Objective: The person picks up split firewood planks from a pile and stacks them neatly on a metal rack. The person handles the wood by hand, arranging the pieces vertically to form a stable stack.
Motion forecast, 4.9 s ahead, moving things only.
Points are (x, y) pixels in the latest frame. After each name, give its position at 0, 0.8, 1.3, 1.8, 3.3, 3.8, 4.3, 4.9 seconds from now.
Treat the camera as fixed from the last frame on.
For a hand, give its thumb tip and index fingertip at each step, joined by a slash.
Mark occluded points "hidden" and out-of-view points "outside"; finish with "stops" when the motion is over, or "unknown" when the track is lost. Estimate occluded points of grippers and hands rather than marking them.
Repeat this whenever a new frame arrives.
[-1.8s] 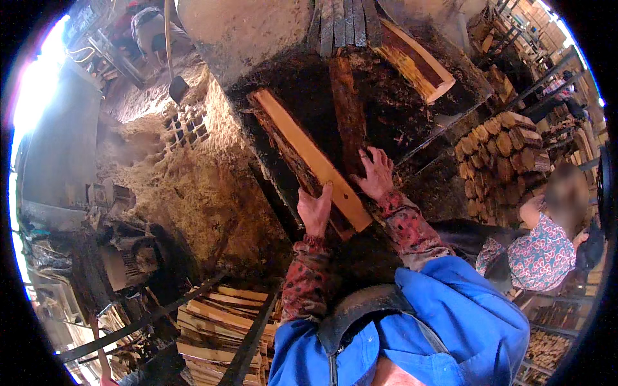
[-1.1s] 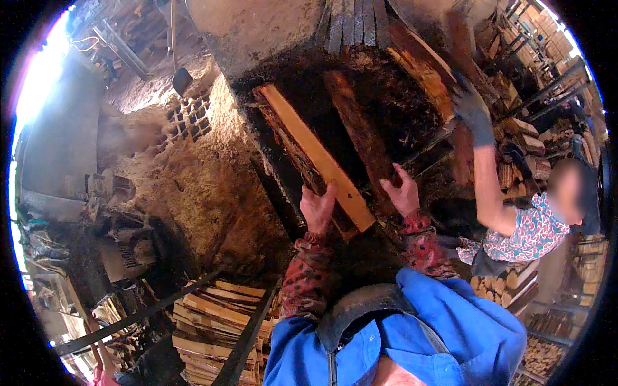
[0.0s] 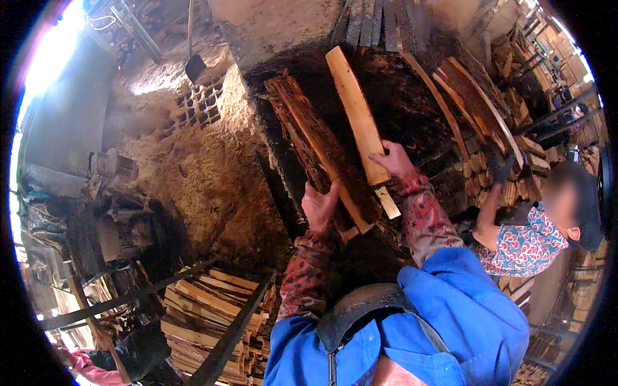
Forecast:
bundle of bark-covered wood slabs: (317, 154) (304, 153) (306, 160) (312, 158) (304, 150) (308, 146) (310, 152) (308, 153)
bark slab with wide pale face: (358, 116) (326, 149) (326, 149) (326, 149) hidden hidden hidden hidden
narrow orange-faced wood slab: (439, 101) (439, 101) (430, 139) (398, 165) (316, 154) hidden hidden hidden
dark bark slab with orange streak: hidden hidden hidden hidden hidden (428, 111) (428, 111) (352, 130)
left hand: (336, 182)/(319, 180) (314, 181)/(307, 176) (315, 188)/(311, 183) (326, 184)/(316, 180) (325, 180)/(312, 179) (328, 177)/(313, 175) (327, 175)/(313, 172) (323, 180)/(299, 178)
right hand: (371, 155)/(374, 148) (414, 149)/(422, 142) (432, 160)/(436, 158) (404, 196)/(411, 190) (332, 199)/(334, 177) (335, 197)/(336, 174) (358, 177)/(365, 161) (384, 182)/(388, 158)

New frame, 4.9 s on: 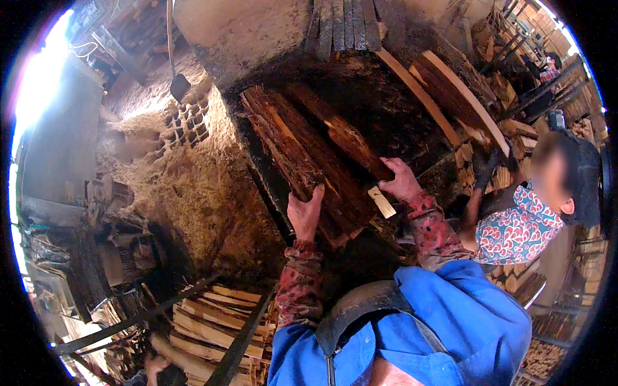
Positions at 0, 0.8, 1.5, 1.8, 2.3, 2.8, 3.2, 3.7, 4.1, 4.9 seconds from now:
bundle of bark-covered wood slabs: (299, 162) (301, 163) (312, 158) (307, 163) (306, 165) (299, 162) (300, 168) (307, 164) stops
dark bark slab with orange streak: (341, 133) (316, 144) (329, 161) (329, 161) (329, 161) hidden hidden hidden hidden hidden
bark slab with yellow tip: (421, 96) (421, 96) (434, 103) (429, 115) (375, 145) (309, 160) (310, 167) (316, 160) (315, 160) (314, 165)
thin dark bark slab: hidden hidden hidden hidden hidden hidden hidden (416, 122) (416, 122) (362, 119)
left hand: (317, 188)/(294, 189) (320, 186)/(308, 184) (325, 184)/(313, 181) (321, 189)/(309, 186) (319, 189)/(306, 189) (317, 191)/(304, 194) (318, 196)/(303, 200) (323, 190)/(314, 190) stops
right hand: (381, 183)/(382, 157) (339, 187)/(348, 166) (443, 140)/(456, 128) (441, 162)/(446, 147) (401, 187)/(399, 180) (323, 167)/(332, 147) (335, 194)/(336, 170) (341, 196)/(343, 171) (341, 194)/(343, 169) (399, 177)/(401, 151)

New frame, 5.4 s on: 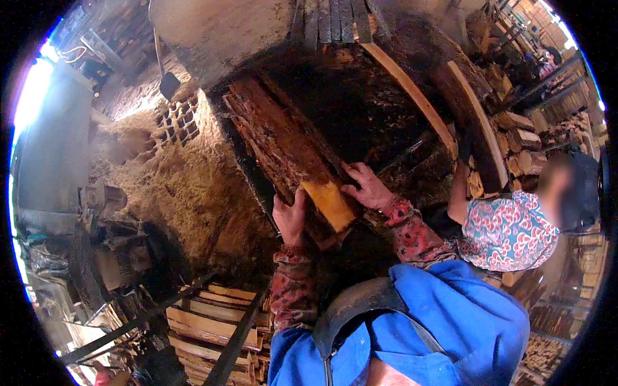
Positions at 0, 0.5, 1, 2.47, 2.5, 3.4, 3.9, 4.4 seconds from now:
narrow pale-faced wood slab: (414, 95) (414, 95) (406, 98) (294, 156) (291, 158) hidden hidden hidden
thin dark bark slab: hidden hidden hidden hidden hidden (401, 117) (401, 117) (339, 119)
right hand: (344, 187)/(345, 166) (356, 168)/(358, 152) (423, 147)/(431, 126) (323, 215)/(328, 172) (323, 225)/(327, 177) (333, 217)/(328, 178) (336, 204)/(334, 172) (366, 174)/(373, 145)

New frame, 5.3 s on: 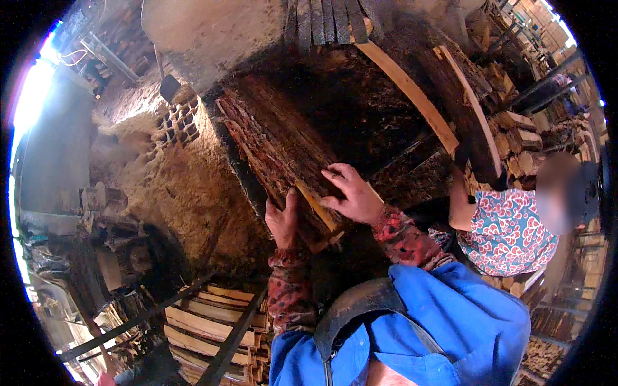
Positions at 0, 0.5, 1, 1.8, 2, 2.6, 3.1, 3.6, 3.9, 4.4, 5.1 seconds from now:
bundle of bark-covered wood slabs: (282, 164) (291, 160) (293, 160) (292, 155) (290, 152) (288, 160) (288, 159) (290, 154) (291, 153) (293, 147) (291, 137)
long pale-faced wood slab: (412, 93) (406, 95) (408, 127) (390, 151) (363, 138) (303, 139) (309, 125) (311, 117) (312, 115) (317, 109) hidden
left hand: (292, 191)/(283, 190) (293, 190)/(280, 192) (296, 189)/(285, 189) (296, 183)/(283, 187) (294, 181)/(282, 184) (293, 189)/(282, 192) (294, 188)/(282, 191) (295, 185)/(281, 188) (294, 185)/(281, 187) (297, 180)/(284, 181) (297, 168)/(286, 174)
right hand: (327, 198)/(328, 169) (428, 125)/(436, 118) (415, 159)/(418, 152) (401, 196)/(405, 194) (391, 186)/(400, 187) (332, 173)/(339, 156) (333, 187)/(342, 162) (335, 182)/(343, 157) (336, 180)/(344, 155) (338, 175)/(346, 149) (337, 161)/(339, 141)

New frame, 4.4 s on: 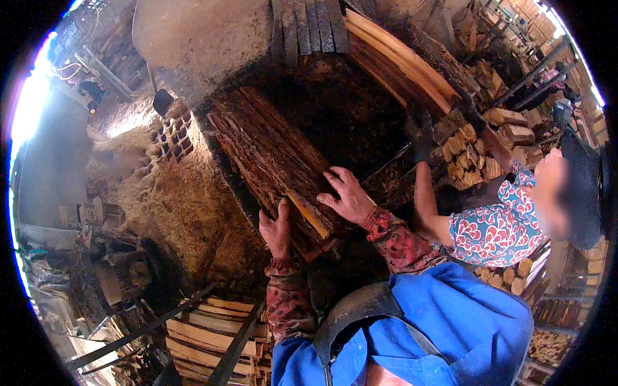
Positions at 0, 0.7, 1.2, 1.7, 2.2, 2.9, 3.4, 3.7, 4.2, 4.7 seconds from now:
bundle of bark-covered wood slabs: (276, 171) (274, 161) (273, 160) (271, 167) (269, 170) (272, 171) (274, 171) (277, 170) (271, 169) (283, 194)
half-peeled yellow and brown slab: hidden (346, 104) (351, 109) (342, 112) (287, 148) (295, 157) (295, 157) (295, 157) (290, 155) (299, 179)
reddish-brown bark slab: hidden hidden hidden hidden hidden (329, 135) (332, 137) (307, 122) (274, 126) hidden
left hand: (282, 202)/(271, 202) (281, 191)/(271, 195) (276, 190)/(268, 196) (275, 199)/(260, 206) (274, 204)/(263, 206) (276, 201)/(267, 201) (275, 201)/(267, 202) (277, 199)/(265, 203) (274, 197)/(267, 200) (282, 229)/(289, 228)
right hand: (320, 198)/(327, 171) (318, 185)/(321, 164) (353, 127)/(352, 101) (353, 117)/(354, 110) (290, 129)/(291, 118) (367, 167)/(370, 146) (351, 167)/(358, 141) (311, 125)/(311, 122) (287, 142)/(295, 140) (304, 172)/(307, 162)

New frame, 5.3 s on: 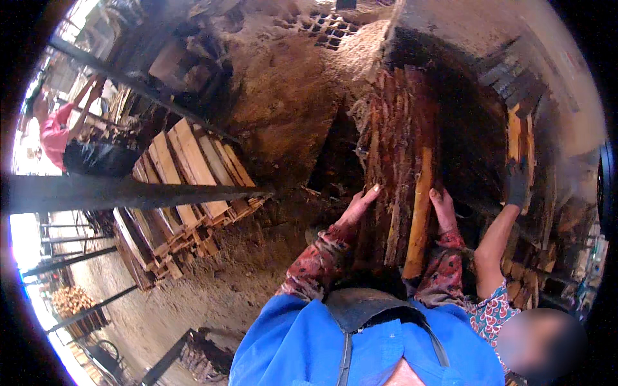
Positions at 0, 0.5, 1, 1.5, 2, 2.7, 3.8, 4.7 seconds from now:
bundle of bark-covered wood slabs: (398, 174) (390, 182) (330, 209) (310, 243) (301, 279) (239, 380) outside outside
half-peeled yellow and brown slab: (425, 179) (410, 185) (347, 202) (316, 231) (296, 266) (221, 378) outside outside
left hand: (378, 183)/(385, 187) (372, 205)/(374, 196) (316, 232)/(325, 223) (300, 256)/(317, 253) (285, 294)/(305, 284) outside/(242, 383) outside outside
right hand: (429, 189)/(431, 184) (413, 201)/(415, 191) (359, 208)/(364, 198) (323, 227)/(325, 228) (306, 252)/(316, 256) (225, 367)/(240, 363) outside outside

